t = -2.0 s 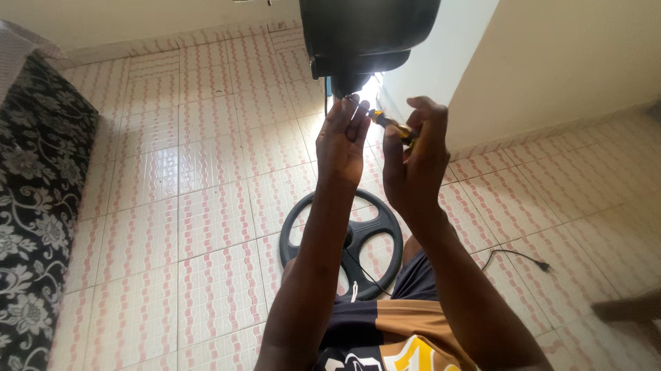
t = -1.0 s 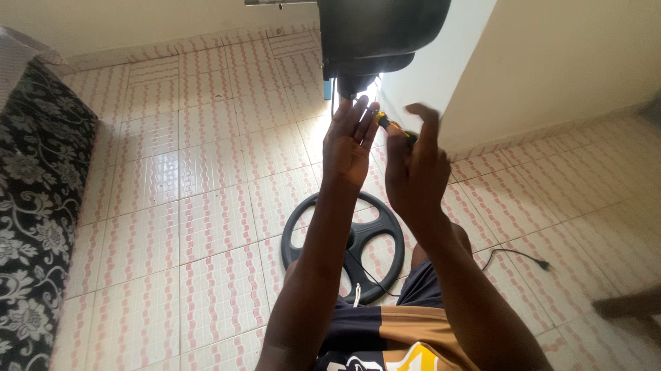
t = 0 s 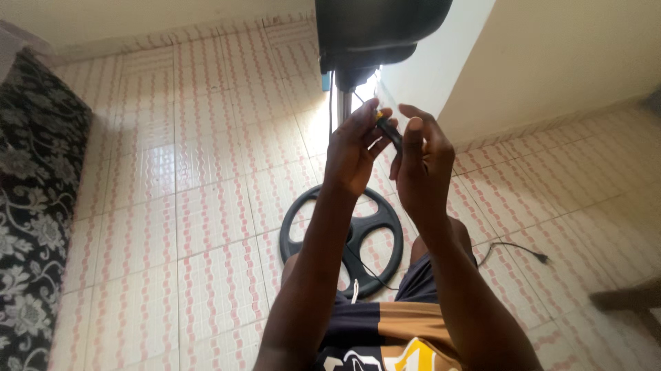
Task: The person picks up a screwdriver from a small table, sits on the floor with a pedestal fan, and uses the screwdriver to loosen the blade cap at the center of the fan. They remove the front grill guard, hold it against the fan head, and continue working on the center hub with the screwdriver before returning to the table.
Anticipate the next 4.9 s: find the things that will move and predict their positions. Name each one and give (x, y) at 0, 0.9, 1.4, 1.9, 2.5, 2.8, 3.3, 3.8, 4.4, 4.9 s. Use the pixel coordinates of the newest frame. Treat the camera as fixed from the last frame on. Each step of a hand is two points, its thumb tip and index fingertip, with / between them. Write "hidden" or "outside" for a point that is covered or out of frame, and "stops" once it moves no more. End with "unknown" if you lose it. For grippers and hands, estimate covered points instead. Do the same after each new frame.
yellow and black screwdriver: (384, 125) (388, 124) (387, 120) (372, 109) (376, 113) (379, 117) (376, 117) stops
left hand: (362, 115)/(376, 104) (360, 100)/(379, 102) (366, 111)/(375, 108) (345, 92)/(340, 71) (346, 90)/(339, 68) (350, 91)/(344, 70) (346, 91)/(339, 70) (348, 94)/(343, 72) (348, 94)/(341, 73) (345, 95)/(338, 76)
right hand: (408, 122)/(400, 109) (391, 141)/(406, 135) (379, 137)/(396, 111) (374, 122)/(376, 100) (385, 108)/(370, 115) (374, 127)/(382, 99) (366, 110)/(360, 96) (366, 115)/(371, 90) (368, 108)/(357, 96) (376, 120)/(364, 105)

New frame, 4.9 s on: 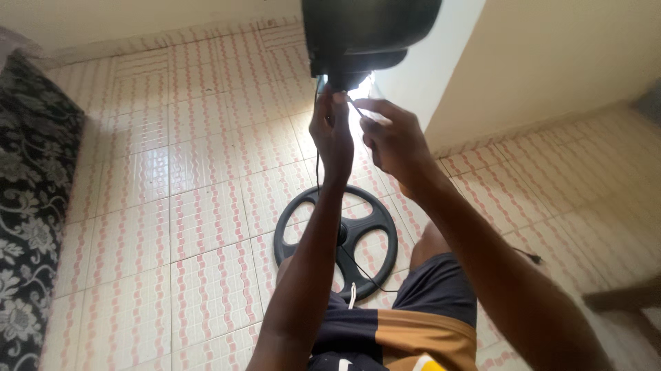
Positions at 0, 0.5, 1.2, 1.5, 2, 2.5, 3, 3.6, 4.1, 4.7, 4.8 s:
yellow and black screwdriver: (364, 117) (356, 217) (301, 247) (258, 321) outside hidden outside hidden hidden hidden hidden
left hand: (337, 96)/(330, 78) (337, 187)/(352, 200) (260, 228)/(291, 235) (205, 303)/(253, 299) outside unknown
right hand: (366, 121)/(355, 106) (349, 199)/(344, 210) (290, 240)/(299, 263) (241, 303)/(260, 341) outside unknown

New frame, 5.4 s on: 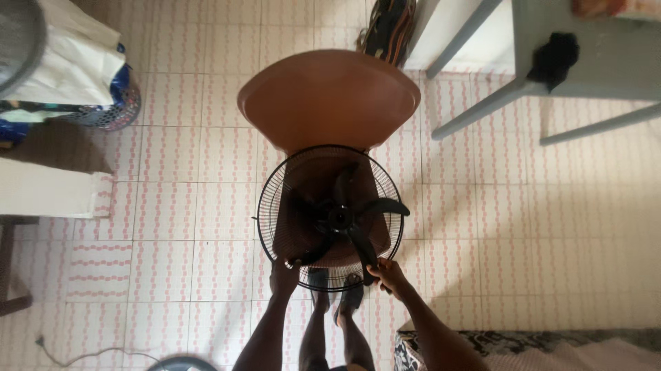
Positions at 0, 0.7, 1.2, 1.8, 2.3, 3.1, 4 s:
yellow and black screwdriver: (382, 269) (381, 316) (358, 324) (241, 319) (95, 335) outside outside
black five-blade fan propeller: (340, 217) (320, 262) (305, 273) (190, 313) (56, 363) outside outside
left hand: (302, 255)/(287, 246) (281, 320)/(287, 316) (259, 330)/(270, 330) outside outside outside outside
right hand: (360, 261)/(364, 265) (356, 301)/(361, 305) (340, 314)/(342, 315) (204, 325)/(220, 318) (61, 348)/(81, 336) outside outside

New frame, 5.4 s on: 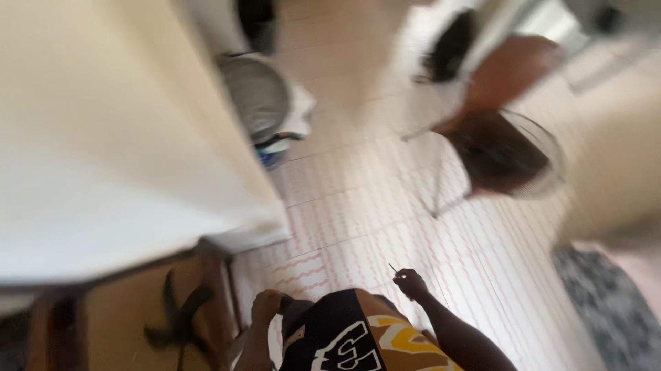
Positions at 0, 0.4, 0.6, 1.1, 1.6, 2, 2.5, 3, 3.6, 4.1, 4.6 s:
yellow and black screwdriver: (401, 276) (470, 309) (494, 300) (510, 251) (529, 217) (517, 214) (518, 213) (509, 224) (511, 266) (521, 285) (514, 285)
wire fan grill with open center ring: (511, 153) (511, 153) (511, 153) (511, 153) (511, 153) (538, 141) (535, 145) (533, 146) (523, 180) (571, 210) (569, 208)
small black blade cap: hidden hidden hidden (487, 152) (487, 152) (487, 152) (487, 152) (487, 152) (480, 170) (473, 168) (495, 155)
left hand: (283, 285)/(280, 286) (369, 257)/(366, 254) (405, 235)/(400, 233) (449, 192)/(443, 193) (477, 182)/(464, 173) (481, 164)/(453, 166) (471, 168)/(449, 167) (461, 170)/(452, 155) (483, 174)/(488, 163) (483, 170)/(479, 158) (515, 179)/(500, 191)
right hand: (388, 274)/(390, 274) (460, 302)/(461, 304) (483, 290)/(483, 293) (503, 247)/(501, 251) (522, 205)/(517, 213) (524, 196)/(517, 203) (515, 202)/(515, 209) (511, 208)/(511, 207) (512, 251)/(511, 247) (528, 269)/(530, 271) (522, 273)/(523, 271)

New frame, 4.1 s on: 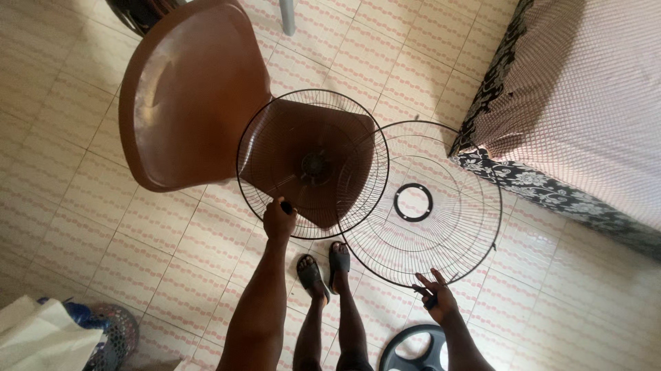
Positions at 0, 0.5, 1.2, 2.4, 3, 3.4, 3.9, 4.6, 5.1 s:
yellow and black screwdriver: (429, 300) (421, 316) (479, 369) outside outside outside outside outside outside
wire fan grill with open center ring: (413, 202) (401, 211) (519, 261) outside outside outside outside outside outside
small black blade cap: (287, 207) (297, 164) (297, 164) hidden hidden hidden hidden hidden hidden
left hand: (299, 203)/(282, 190) (333, 202)/(335, 211) (450, 211)/(426, 211) (605, 330)/(589, 321) outside outside outside outside outside
right hand: (423, 277)/(429, 260) (420, 296)/(421, 275) (497, 351)/(500, 335) outside outside outside outside outside outside

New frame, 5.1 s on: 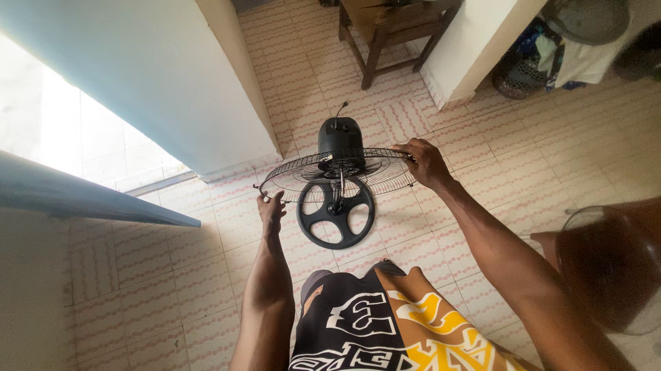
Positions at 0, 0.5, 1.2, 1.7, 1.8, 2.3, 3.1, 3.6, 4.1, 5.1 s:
yellow and black screwdriver: (407, 155) (404, 155) (417, 163) (440, 252) (442, 269) (483, 329) outside outside outside outside
left hand: (285, 184)/(267, 185) (285, 178)/(264, 178) (283, 182)/(259, 178) (316, 222)/(311, 219) (327, 228)/(324, 229) (399, 233)/(394, 232) (597, 352)/(584, 344) outside outside outside
right hand: (404, 159)/(393, 146) (400, 155)/(392, 143) (391, 164)/(408, 134) (440, 227)/(437, 234) (435, 248)/(432, 255) (481, 317)/(487, 308) outside outside outside outside

